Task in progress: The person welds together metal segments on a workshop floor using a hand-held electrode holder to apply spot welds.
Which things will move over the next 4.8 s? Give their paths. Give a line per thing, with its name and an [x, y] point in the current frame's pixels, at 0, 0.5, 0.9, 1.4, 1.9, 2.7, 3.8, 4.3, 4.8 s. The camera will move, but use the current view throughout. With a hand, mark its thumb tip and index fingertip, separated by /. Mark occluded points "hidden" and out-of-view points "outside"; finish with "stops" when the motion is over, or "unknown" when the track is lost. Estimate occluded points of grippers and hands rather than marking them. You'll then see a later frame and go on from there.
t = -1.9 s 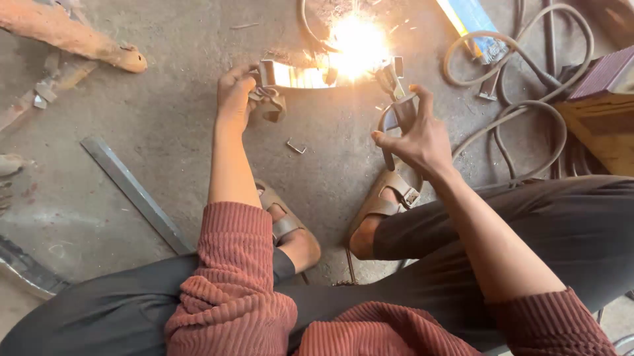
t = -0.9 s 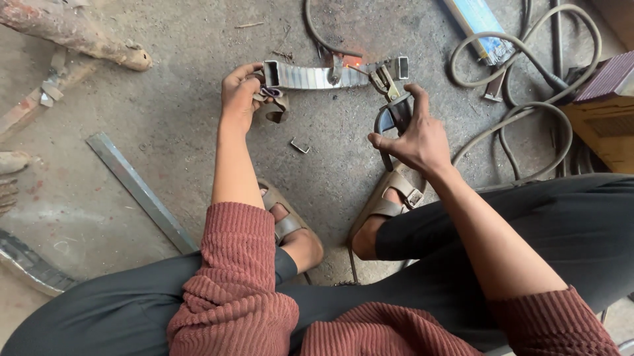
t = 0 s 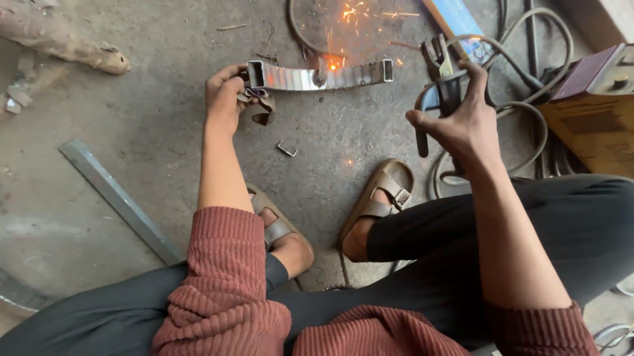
electrode holder with welding rod: [447, 95] [429, 98] [427, 99] [427, 99] [438, 88] [349, 157] [337, 159] stops
curved segmented metal tube: [320, 79] [319, 76] [319, 77] [320, 75] [319, 76] [321, 78] [340, 75] [322, 79] [322, 78]
tattered brown rag: [259, 104] [256, 103] [257, 103] [257, 104] [257, 102] [248, 107] hidden [242, 103] [243, 104]
left hand: [241, 84]/[250, 67] [238, 83]/[247, 65] [239, 83]/[248, 65] [240, 82]/[247, 65] [240, 81]/[249, 66] [234, 90]/[240, 70] stops
right hand: [412, 118]/[465, 65] [399, 127]/[448, 69] [398, 129]/[446, 72] [398, 124]/[437, 73] [401, 110]/[456, 58] [326, 162]/[360, 136] [312, 174]/[332, 146] [318, 171]/[354, 133] [316, 177]/[350, 136]

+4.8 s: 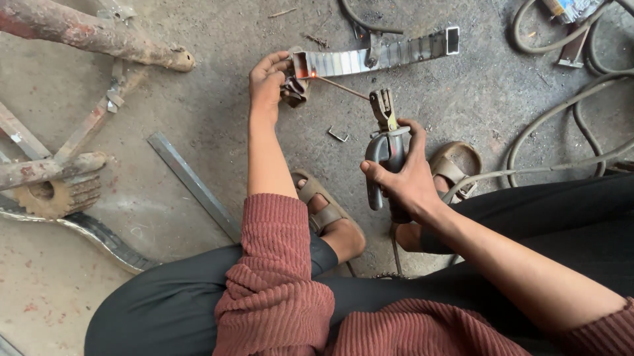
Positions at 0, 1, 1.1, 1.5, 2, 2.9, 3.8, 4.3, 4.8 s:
electrode holder with welding rod: [391, 148] [395, 145] [395, 145] [393, 144] [399, 142] [394, 141] [396, 138] [397, 137] [406, 132]
curved segmented metal tube: [374, 58] [375, 58] [376, 58] [376, 58] [376, 58] [391, 54] [374, 59] stops
right hand: [366, 167]/[404, 123] [370, 161]/[409, 118] [371, 161]/[410, 118] [369, 161]/[403, 120] [376, 159]/[412, 116] [369, 156]/[406, 118] [372, 153]/[416, 112] [370, 151]/[412, 113] [378, 143]/[422, 109]

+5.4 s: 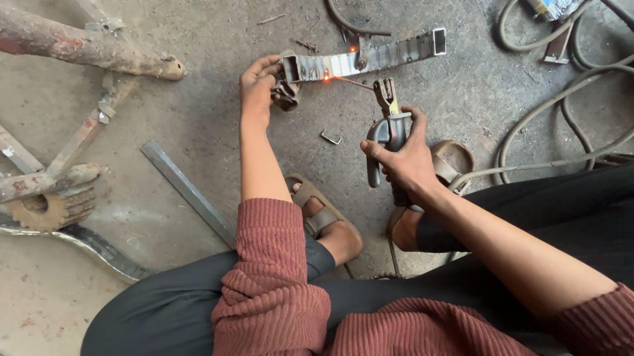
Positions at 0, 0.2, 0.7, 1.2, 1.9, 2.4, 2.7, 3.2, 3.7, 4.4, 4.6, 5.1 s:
electrode holder with welding rod: [392, 133] [392, 133] [396, 130] [396, 131] [396, 130] [400, 126] [400, 127] [406, 125] [400, 132] [403, 128] [417, 120] [422, 110]
right hand: [364, 146]/[407, 109] [362, 145]/[405, 109] [369, 140]/[406, 108] [366, 143]/[411, 108] [369, 142]/[406, 106] [370, 137]/[416, 105] [370, 137]/[412, 106] [379, 136]/[423, 103] [371, 144]/[419, 111] [371, 136]/[410, 105] [385, 128]/[436, 102] [386, 118]/[443, 86]

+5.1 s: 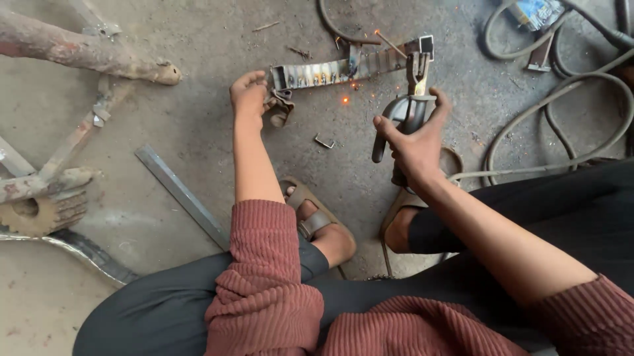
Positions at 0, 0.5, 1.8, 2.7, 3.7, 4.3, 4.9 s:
electrode holder with welding rod: [412, 113] [411, 110] [441, 92] [500, 67] [433, 90] [371, 138] [364, 141]
curved segmented metal tube: [353, 68] [351, 70] [356, 69] [368, 72] [346, 90] stops
tattered brown rag: [278, 107] [219, 85] [279, 77] [301, 61] [245, 155] [246, 170] [246, 170]
left hand: [264, 87]/[264, 73] [252, 93]/[240, 70] [292, 72]/[258, 44] [305, 87]/[295, 49] [274, 144]/[247, 121] [381, 154]/[380, 161] [372, 165]/[374, 169]
right hand: [378, 120]/[432, 90] [377, 121]/[435, 83] [404, 101]/[465, 66] [464, 69]/[534, 43] [397, 117]/[449, 61] [362, 167]/[370, 102] [361, 164]/[354, 123]

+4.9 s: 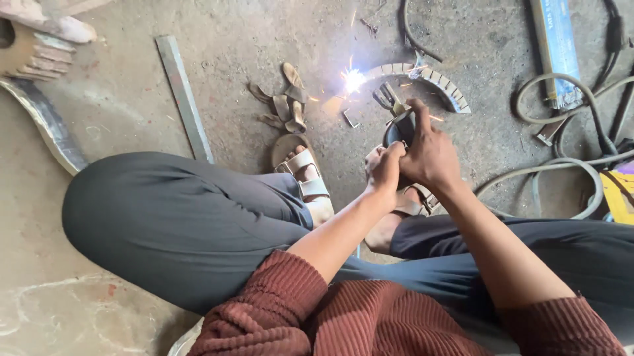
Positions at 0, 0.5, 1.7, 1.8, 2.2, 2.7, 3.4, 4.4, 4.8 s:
left hand: [400, 152]/[398, 157] [401, 150]/[399, 158] [399, 148]/[399, 157] [399, 148]/[398, 158] [403, 138]/[404, 145] [399, 141]/[404, 140] [398, 138]/[395, 149] [397, 139]/[395, 148] [399, 137]/[398, 144]
right hand: [391, 147]/[407, 106] [389, 151]/[411, 100] [394, 147]/[408, 104] [394, 148]/[408, 104] [399, 137]/[418, 91] [392, 140]/[411, 92] stops

